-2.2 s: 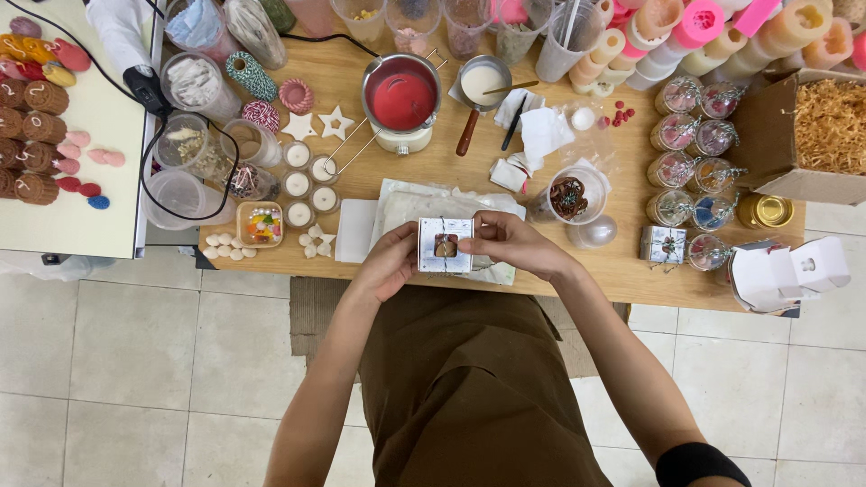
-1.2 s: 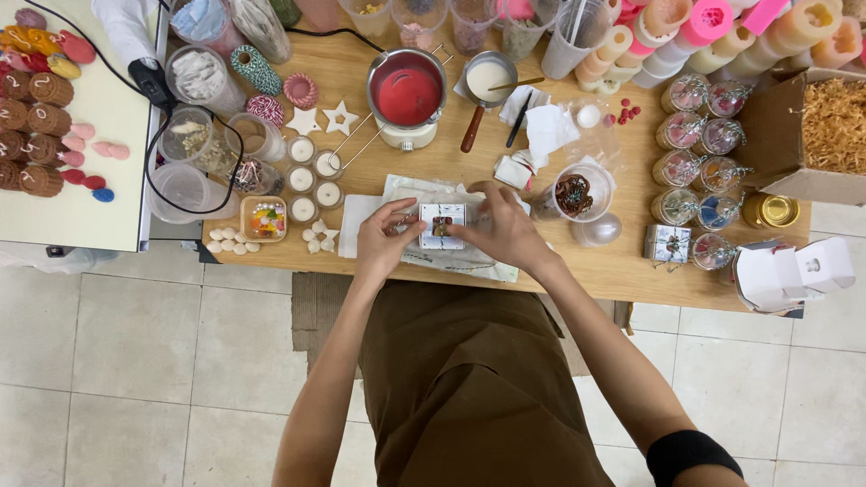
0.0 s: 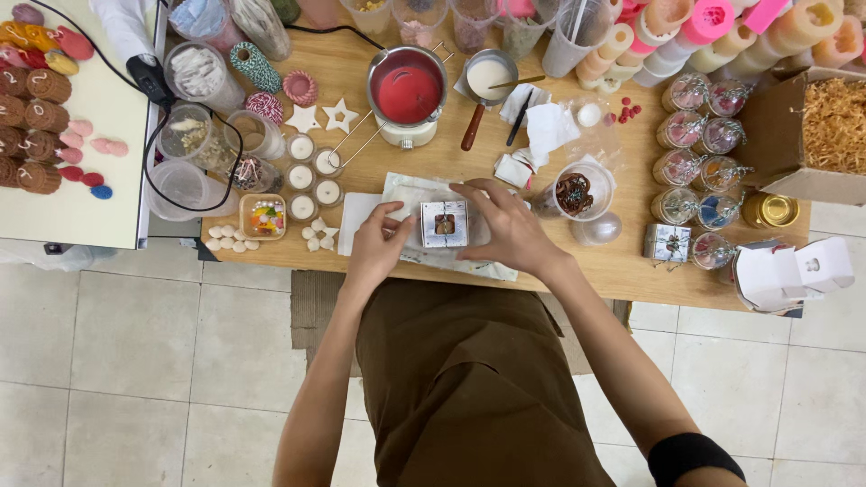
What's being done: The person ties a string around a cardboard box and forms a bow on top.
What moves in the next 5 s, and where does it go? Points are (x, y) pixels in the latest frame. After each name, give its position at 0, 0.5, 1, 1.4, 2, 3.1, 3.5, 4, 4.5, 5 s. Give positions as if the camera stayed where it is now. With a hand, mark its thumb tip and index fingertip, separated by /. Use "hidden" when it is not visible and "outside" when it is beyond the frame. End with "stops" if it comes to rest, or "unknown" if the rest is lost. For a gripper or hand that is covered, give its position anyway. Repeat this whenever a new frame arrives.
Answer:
green and white twine string: (442, 223) (442, 221) (448, 221) (461, 223) (448, 214) (449, 214) (444, 226) stops
left hand: (414, 220)/(401, 205) (379, 227)/(369, 240) (404, 237)/(392, 247) (462, 242)/(458, 219) (447, 219)/(450, 207) (424, 234)/(434, 211) (388, 258)/(394, 244) (383, 263)/(381, 241) (430, 256)/(413, 220) (429, 253)/(411, 228)
right hand: (462, 257)/(454, 187) (520, 214)/(520, 210) (508, 227)/(504, 215) (482, 232)/(474, 219) (465, 215)/(452, 200) (468, 208)/(465, 209) (521, 186)/(518, 192) (485, 220)/(487, 199) (472, 252)/(466, 212) (471, 250)/(468, 217)

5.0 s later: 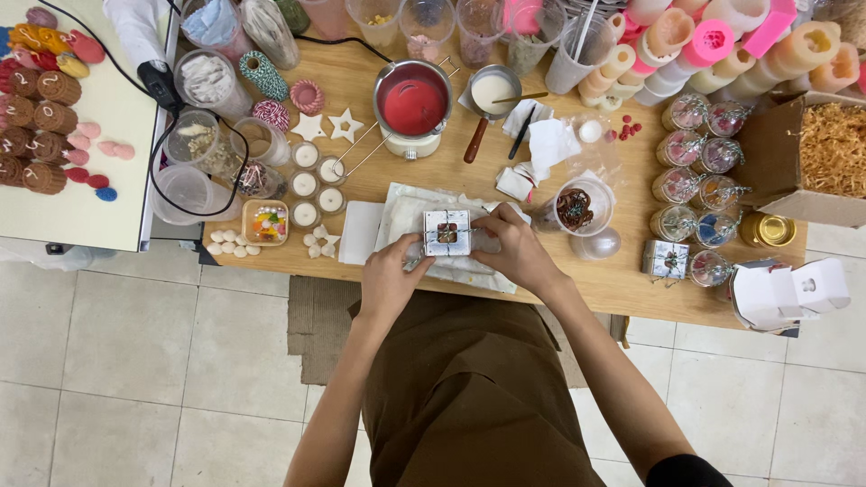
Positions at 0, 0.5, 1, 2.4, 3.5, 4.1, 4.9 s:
left hand: (433, 259)/(417, 234) (412, 244)/(404, 244) (408, 248)/(410, 261) (423, 259)/(420, 243) (425, 256)/(416, 258) (435, 248)/(429, 248) (446, 238)/(444, 233)
right hand: (475, 257)/(473, 225) (478, 231)/(482, 223) (471, 221)/(476, 219) (487, 232)/(494, 229) (465, 237)/(461, 225) (458, 231)/(461, 223) (460, 226)/(462, 220)

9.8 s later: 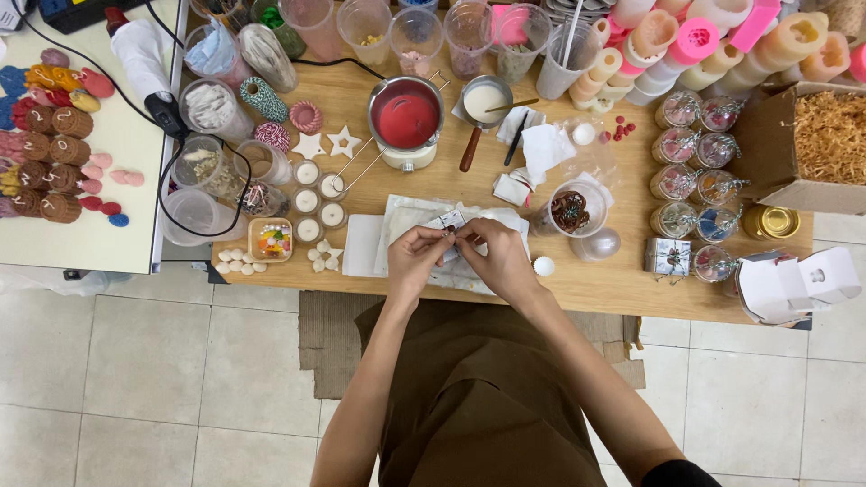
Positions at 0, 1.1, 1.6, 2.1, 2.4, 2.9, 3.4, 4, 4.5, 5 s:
left hand: (449, 238)/(447, 237) (446, 238)/(444, 233) (446, 240)/(445, 236) (440, 237)/(434, 233) (435, 239)/(429, 234) (428, 238)/(425, 234) (439, 246)/(432, 239) (428, 249)/(419, 237) (478, 293)/(472, 291) (448, 269)/(432, 205)
right hand: (461, 243)/(462, 237) (461, 229)/(453, 218) (456, 233)/(457, 228) (465, 229)/(465, 217) (462, 227)/(463, 214) (466, 223)/(467, 214) (471, 233)/(470, 216) (479, 241)/(477, 216) (481, 255)/(477, 226) (488, 267)/(485, 231)

